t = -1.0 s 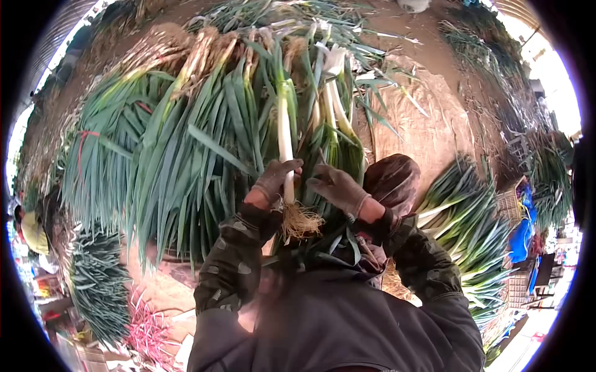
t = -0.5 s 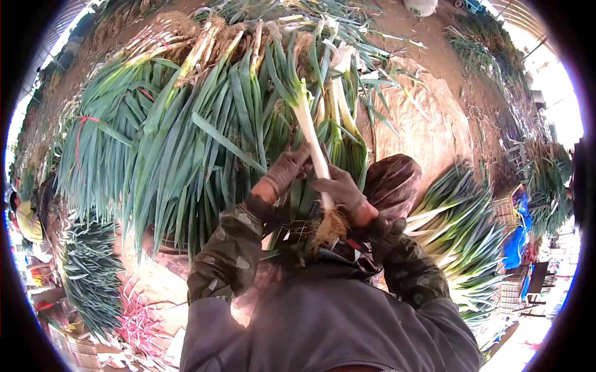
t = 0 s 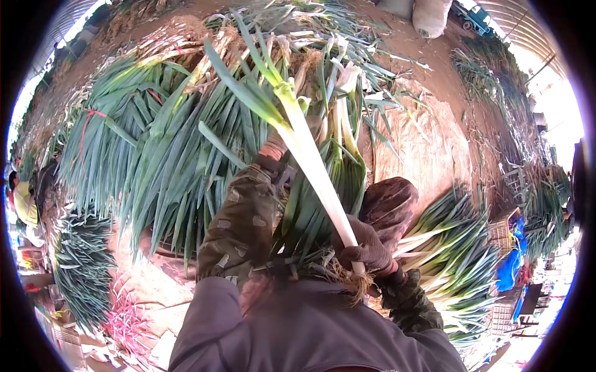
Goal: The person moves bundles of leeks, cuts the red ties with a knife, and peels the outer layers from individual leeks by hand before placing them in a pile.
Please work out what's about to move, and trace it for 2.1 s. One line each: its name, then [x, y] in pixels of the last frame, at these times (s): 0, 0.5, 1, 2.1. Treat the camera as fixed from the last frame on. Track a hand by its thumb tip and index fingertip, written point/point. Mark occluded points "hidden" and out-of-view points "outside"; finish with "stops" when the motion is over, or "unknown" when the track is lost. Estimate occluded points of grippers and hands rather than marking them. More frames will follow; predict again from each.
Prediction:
peeled white-stemmed leek with roots: [305, 153] [491, 145] [445, 234] hidden
bunch of leeks with loose outer skins: [337, 158] [337, 158] [337, 158] [337, 135]
left hand: [313, 120]/[312, 99] [311, 205]/[312, 199] outside [319, 146]/[319, 129]
right hand: [343, 253]/[332, 226] [461, 194]/[466, 169] [428, 244]/[434, 246] [348, 138]/[351, 129]

